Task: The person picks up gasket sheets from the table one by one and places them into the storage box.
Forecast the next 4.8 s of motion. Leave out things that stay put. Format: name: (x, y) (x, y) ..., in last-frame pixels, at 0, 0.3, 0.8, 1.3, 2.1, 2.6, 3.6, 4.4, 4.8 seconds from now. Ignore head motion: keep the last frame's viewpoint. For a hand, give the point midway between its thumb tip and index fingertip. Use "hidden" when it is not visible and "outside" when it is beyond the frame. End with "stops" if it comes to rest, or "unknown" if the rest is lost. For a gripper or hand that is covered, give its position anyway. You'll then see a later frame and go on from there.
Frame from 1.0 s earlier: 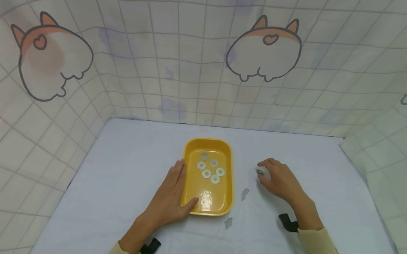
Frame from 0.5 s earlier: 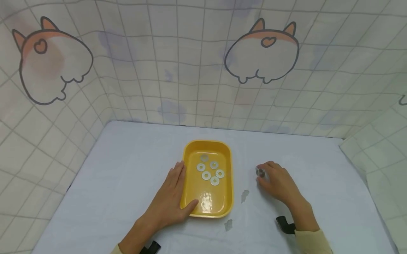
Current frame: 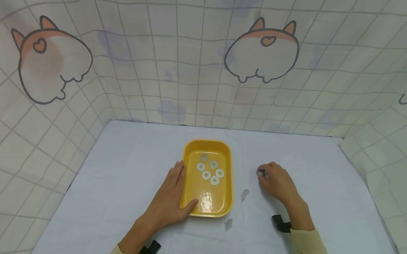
silver metal washer: (261, 172) (261, 173) (260, 173) (260, 174) (259, 174) (256, 173) (254, 172) (246, 170) (240, 167)
right hand: (257, 171) (258, 173) (260, 175) (261, 178) (258, 175) (254, 171) (250, 172) (243, 170) (238, 167)

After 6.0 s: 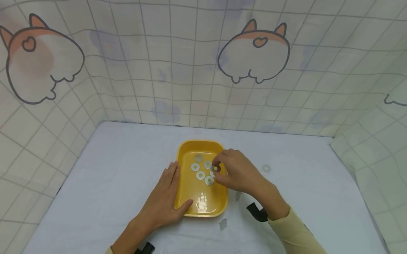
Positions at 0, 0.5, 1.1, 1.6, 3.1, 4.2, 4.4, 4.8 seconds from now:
silver metal washer: (216, 168) (214, 173) (214, 179) hidden (215, 185) stops
right hand: (214, 169) (213, 174) (213, 178) (214, 179) (259, 163) (264, 166) stops

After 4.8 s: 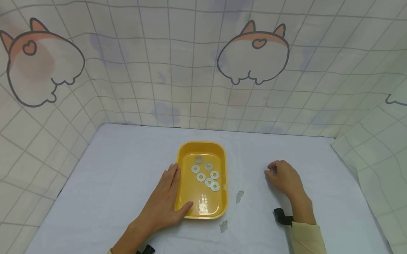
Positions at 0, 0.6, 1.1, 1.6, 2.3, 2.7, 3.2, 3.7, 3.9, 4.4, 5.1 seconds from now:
silver metal washer: (268, 170) (267, 171) (267, 171) (268, 171) (267, 170) (267, 170) (267, 170) (265, 170) (262, 169) (253, 169) (237, 173)
right hand: (265, 168) (266, 172) (264, 173) (264, 172) (264, 171) (264, 170) (264, 170) (261, 169) (258, 169) (250, 169) (235, 172)

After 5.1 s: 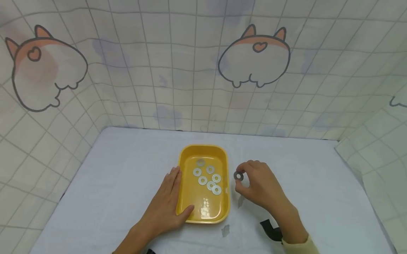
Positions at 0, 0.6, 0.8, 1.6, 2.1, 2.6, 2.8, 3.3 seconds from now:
silver metal washer: (238, 176) (221, 178) (216, 179) (206, 183) (200, 190) stops
right hand: (237, 175) (219, 178) (215, 179) (205, 183) (202, 181) (212, 177) (220, 174) (236, 166)

